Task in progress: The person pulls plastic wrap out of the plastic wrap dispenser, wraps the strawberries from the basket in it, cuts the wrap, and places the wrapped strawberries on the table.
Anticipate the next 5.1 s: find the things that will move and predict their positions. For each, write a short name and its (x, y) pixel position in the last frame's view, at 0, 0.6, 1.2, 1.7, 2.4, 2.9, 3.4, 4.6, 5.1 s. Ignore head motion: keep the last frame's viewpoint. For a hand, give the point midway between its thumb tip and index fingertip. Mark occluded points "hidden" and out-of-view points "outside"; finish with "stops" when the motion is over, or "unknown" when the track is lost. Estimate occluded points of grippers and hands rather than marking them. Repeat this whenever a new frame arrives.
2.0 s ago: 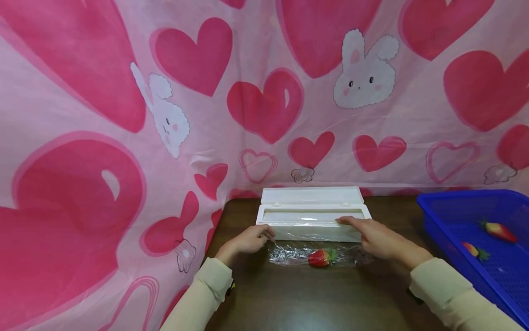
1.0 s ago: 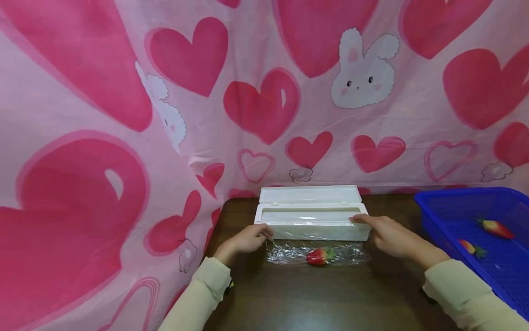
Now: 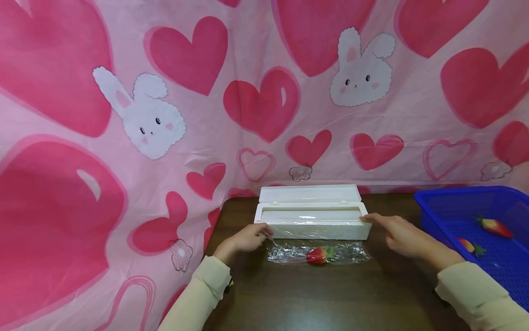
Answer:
red strawberry with green leaves: (318, 256) (318, 256) (318, 256) (318, 256) (319, 259) (318, 257) (320, 270) stops
sheet of clear plastic wrap: (316, 251) (316, 251) (317, 252) (316, 253) (318, 254) (317, 253) (322, 264) (321, 270) (321, 270)
left hand: (268, 238) (268, 238) (266, 243) (279, 261) (278, 268) (276, 266) (277, 274) (277, 270) (276, 269)
right hand: (377, 228) (377, 228) (375, 255) (357, 258) (367, 270) (364, 260) (375, 282) (376, 282) (372, 280)

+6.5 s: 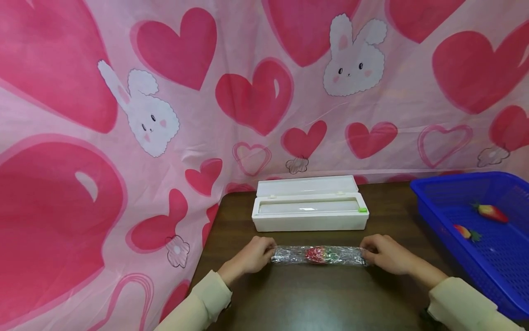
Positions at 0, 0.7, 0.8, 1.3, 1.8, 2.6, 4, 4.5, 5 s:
red strawberry with green leaves: (317, 255) (316, 251) (316, 252) (319, 252) (317, 251) (313, 250) stops
sheet of clear plastic wrap: (318, 255) (315, 251) (316, 252) (319, 253) (316, 252) (302, 252) (309, 244) stops
left hand: (277, 254) (293, 250) (293, 254) (282, 255) (280, 262) (286, 254) (313, 247) (315, 246) (318, 248)
right hand: (362, 259) (340, 255) (342, 259) (356, 257) (357, 260) (318, 252) (315, 254) (316, 255) (318, 258)

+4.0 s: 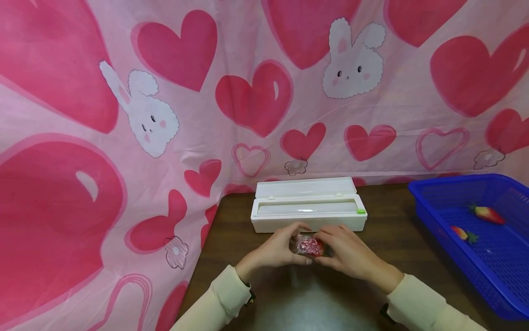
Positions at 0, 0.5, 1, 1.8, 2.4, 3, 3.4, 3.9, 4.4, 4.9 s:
red strawberry with green leaves: (311, 246) (310, 247) (310, 249) (313, 254) (315, 256) (310, 250) (314, 251) (318, 251) stops
sheet of clear plastic wrap: (308, 246) (308, 245) (309, 247) (310, 252) (313, 255) (316, 250) stops
right hand: (314, 255) (315, 256) (316, 259) (317, 257) (321, 262) (332, 252) (331, 254) (319, 252) stops

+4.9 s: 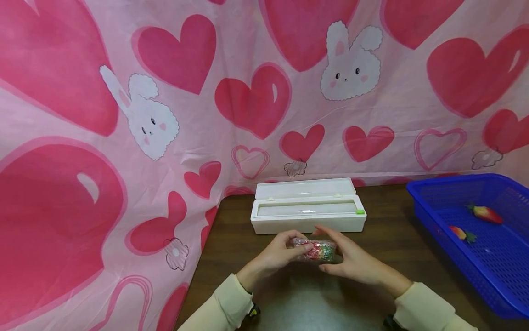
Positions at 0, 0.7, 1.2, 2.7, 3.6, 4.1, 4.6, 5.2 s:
left hand: (311, 249) (311, 247) (311, 249) (314, 261) (315, 266) (314, 267) (315, 258) (315, 256)
right hand: (318, 248) (318, 255) (318, 259) (319, 262) (319, 267) (317, 266) (318, 264) (322, 256)

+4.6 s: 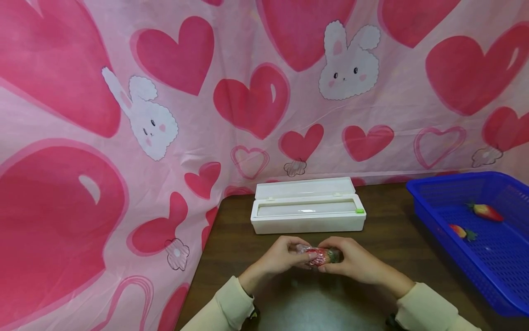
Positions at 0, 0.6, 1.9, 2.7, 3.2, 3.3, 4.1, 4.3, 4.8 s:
red strawberry with green leaves: (319, 257) (317, 255) (321, 255) (389, 243) (394, 242) (394, 242) (397, 241) (390, 239) hidden
sheet of clear plastic wrap: (317, 257) (316, 254) (318, 254) (384, 242) (389, 241) (389, 240) (392, 240) (386, 239) (382, 239)
left hand: (315, 257) (315, 255) (319, 254) (361, 224) (349, 226) (337, 226) (257, 223) (264, 223) (283, 219)
right hand: (318, 263) (322, 255) (323, 261) (393, 250) (401, 250) (402, 250) (404, 245) (388, 234) (342, 220)

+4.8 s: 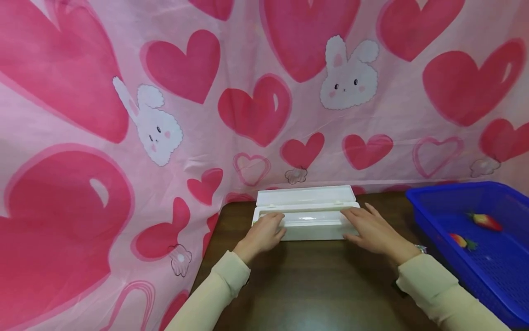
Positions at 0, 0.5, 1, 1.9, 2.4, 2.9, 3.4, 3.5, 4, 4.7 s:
left hand: (285, 225) (283, 220) (280, 216) (267, 215) (266, 216) (266, 210) (266, 208) (266, 208) (263, 207) (255, 214)
right hand: (344, 226) (339, 221) (342, 214) (346, 213) (348, 213) (350, 210) (347, 207) (347, 205) (351, 205) (364, 209)

